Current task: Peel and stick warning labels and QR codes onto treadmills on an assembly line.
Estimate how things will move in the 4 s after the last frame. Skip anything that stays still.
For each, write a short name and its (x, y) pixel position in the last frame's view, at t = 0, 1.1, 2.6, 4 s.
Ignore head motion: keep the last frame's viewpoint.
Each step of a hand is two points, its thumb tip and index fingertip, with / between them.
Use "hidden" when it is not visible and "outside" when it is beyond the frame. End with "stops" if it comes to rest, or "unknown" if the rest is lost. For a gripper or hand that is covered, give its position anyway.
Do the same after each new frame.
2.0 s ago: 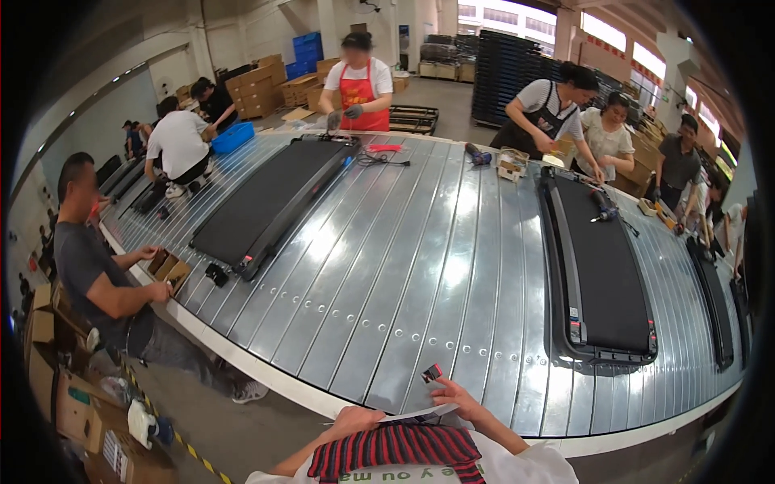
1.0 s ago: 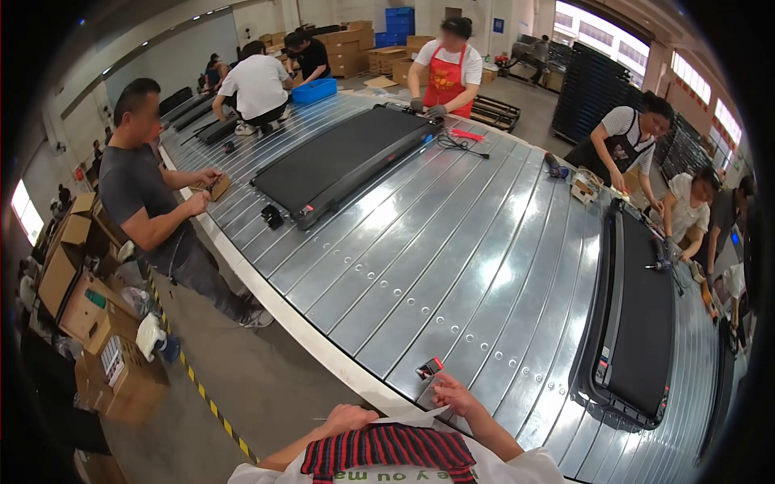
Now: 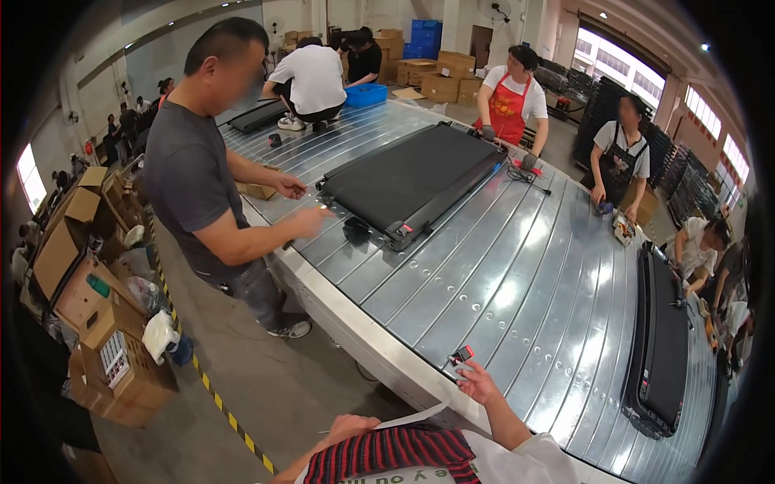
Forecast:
white sticker sheets: (412, 416) (377, 310) (385, 243) (383, 243)
red and black warning label: (461, 356) (434, 291) (415, 208) (414, 211)
left hand: (377, 435)/(377, 429) (354, 297)/(359, 299) (387, 232)/(390, 232) (392, 232)/(395, 233)
right hand: (466, 373)/(465, 362) (441, 315)/(441, 313) (423, 228)/(423, 232) (424, 231)/(424, 234)

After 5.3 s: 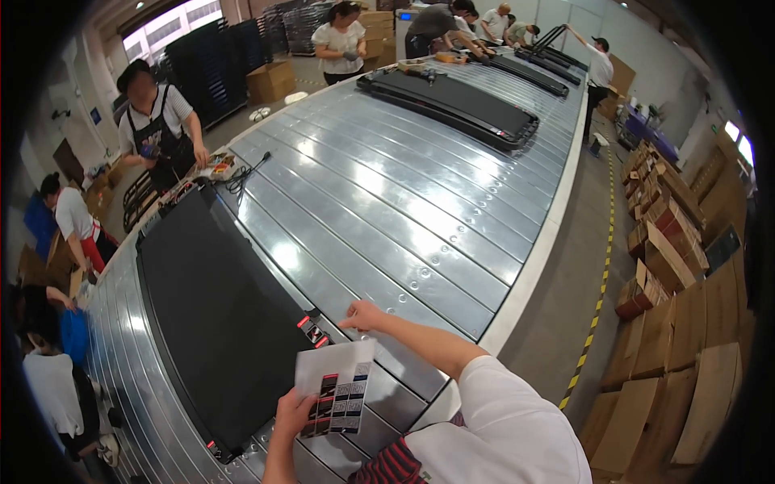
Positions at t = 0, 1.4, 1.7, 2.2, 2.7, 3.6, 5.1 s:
white sticker sheets: (334, 387) (379, 417) (424, 440) outside outside outside outside
QR code sticker: hidden hidden hidden hidden hidden (414, 481) outside
left hand: (314, 401)/(312, 392) (366, 445)/(350, 421) (431, 457)/(410, 422) outside/(414, 474) outside outside/(299, 466) outside/(311, 471)
right hand: (338, 325)/(351, 322) (423, 398)/(416, 392) (446, 417)/(428, 403) (476, 480)/(453, 476) outside (440, 480)/(434, 475) outside

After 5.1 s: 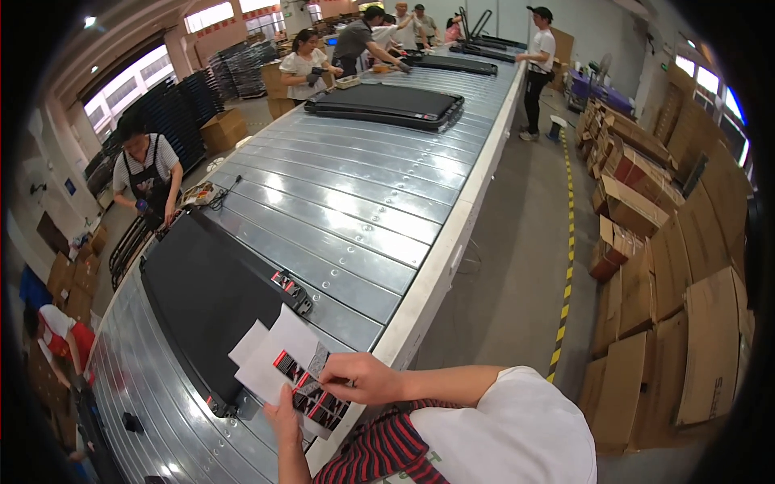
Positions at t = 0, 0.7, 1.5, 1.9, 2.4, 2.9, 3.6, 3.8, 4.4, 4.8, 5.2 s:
white sticker sheets: (294, 373) (317, 399) (356, 395) (344, 418) (343, 435) (342, 439) (363, 423) (367, 420) (305, 441) (244, 437) (248, 434)
QR code sticker: (318, 361) (343, 319) (337, 314) (317, 343) (310, 370) (310, 378) (333, 361) (332, 356) (266, 386) (237, 383) (217, 390)
left hand: (287, 386)/(282, 379) (308, 412)/(306, 409) (340, 416)/(338, 414) (329, 436)/(327, 431) (326, 452)/(326, 446) (325, 458)/(327, 451) (345, 445)/(348, 438) (345, 443)/(350, 435) (293, 455)/(296, 447) (237, 451)/(238, 446) (240, 432)/(240, 431)
right hand: (330, 388)/(326, 382) (358, 348)/(354, 325) (356, 341)/(349, 320) (339, 369)/(332, 347) (332, 396)/(326, 373) (333, 404)/(328, 381) (353, 387)/(346, 363) (352, 382)/(345, 358) (285, 395)/(280, 382) (247, 379)/(251, 379) (223, 385)/(227, 386)

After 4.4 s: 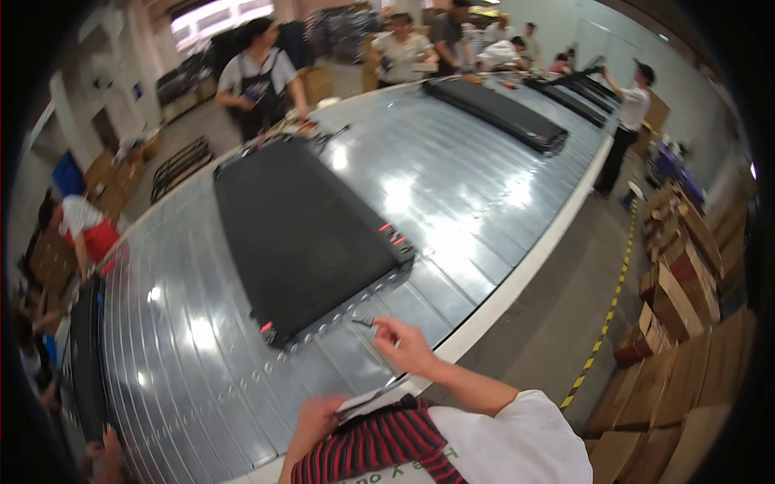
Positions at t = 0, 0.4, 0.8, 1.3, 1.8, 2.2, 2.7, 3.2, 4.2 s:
white sticker sheets: (366, 398) (288, 374) (283, 373) (277, 368) (274, 367) (277, 367) (275, 365) (279, 370) (261, 435)
QR code sticker: (363, 322) (306, 313) (264, 314) (257, 318) (258, 318) (257, 317) (260, 317) (264, 310) (269, 318)
left hand: (344, 410)/(353, 402) (270, 387)/(274, 382) (274, 368)/(274, 367) (266, 360)/(266, 354) (265, 357)/(266, 354) (267, 357)/(267, 353) (267, 351)/(267, 346) (272, 356)/(271, 356) (245, 445)/(244, 439)
right hand: (376, 340)/(375, 325) (324, 312)/(327, 314) (278, 313)/(282, 315) (270, 315)/(275, 318) (272, 316)/(275, 318) (271, 316)/(275, 318) (275, 316)/(277, 318) (279, 331)/(271, 323) (270, 377)/(268, 358)

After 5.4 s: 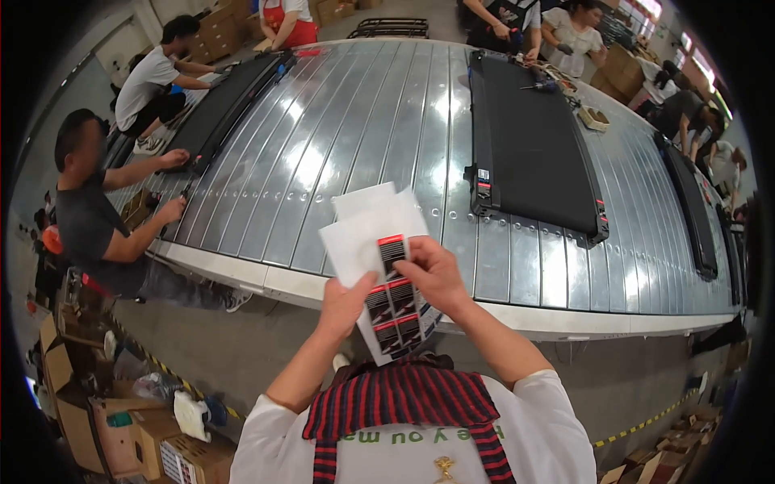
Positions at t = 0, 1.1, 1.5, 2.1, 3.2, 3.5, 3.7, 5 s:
white sticker sheets: (379, 269) (198, 311) (204, 250) (253, 225) (235, 239) (272, 227) (306, 223) (264, 242)
red and black warning label: (392, 255) (255, 233) (218, 227) (227, 246) (223, 200) (261, 195) (296, 182) (249, 215)
left hand: (376, 275)/(377, 268) (192, 303)/(202, 300) (187, 256)/(196, 251) (252, 243)/(249, 230) (236, 249)/(240, 245) (272, 240)/(273, 235) (295, 238)/(296, 235) (262, 257)/(266, 250)
right hand: (398, 265)/(398, 247) (205, 301)/(207, 295) (225, 225)/(225, 228) (240, 238)/(231, 230) (236, 239)/(226, 203) (279, 223)/(267, 198) (309, 215)/(305, 186) (266, 234)/(253, 215)

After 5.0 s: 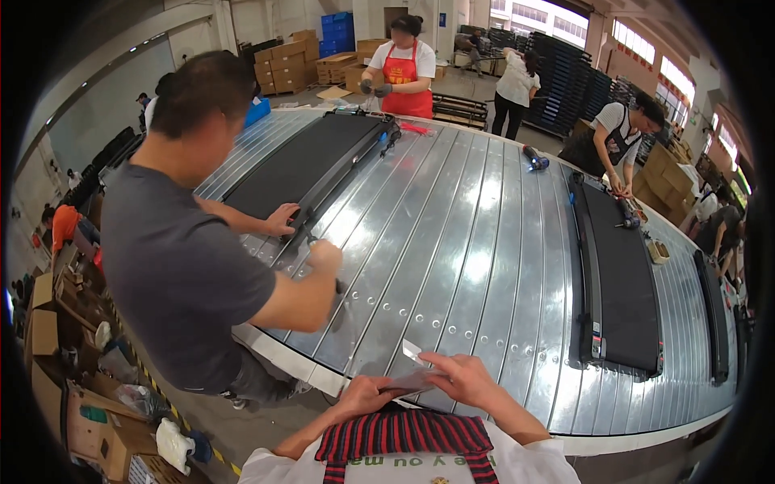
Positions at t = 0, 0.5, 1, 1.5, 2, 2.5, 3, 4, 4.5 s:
white sticker sheets: (414, 381) (403, 379) (376, 385) (360, 392) (244, 397) (214, 391) (212, 378) (269, 312) (268, 309)
red and black warning label: (413, 352) (403, 349) (389, 358) (378, 366) (266, 355) (254, 353) (246, 352) (305, 302) (307, 312)
left hand: (397, 392)/(398, 381) (386, 388)/(392, 380) (362, 391)/(369, 379) (347, 401)/(353, 388) (234, 403)/(233, 394) (188, 416)/(184, 409) (189, 404)/(186, 397) (227, 300)/(231, 292) (232, 289)/(237, 286)
right hand: (432, 379)/(425, 357) (421, 377)/(415, 354) (409, 386)/(400, 365) (405, 394)/(388, 374) (282, 380)/(271, 356) (292, 392)/(282, 385) (266, 354)/(256, 349) (304, 326)/(309, 309) (296, 336)/(307, 323)

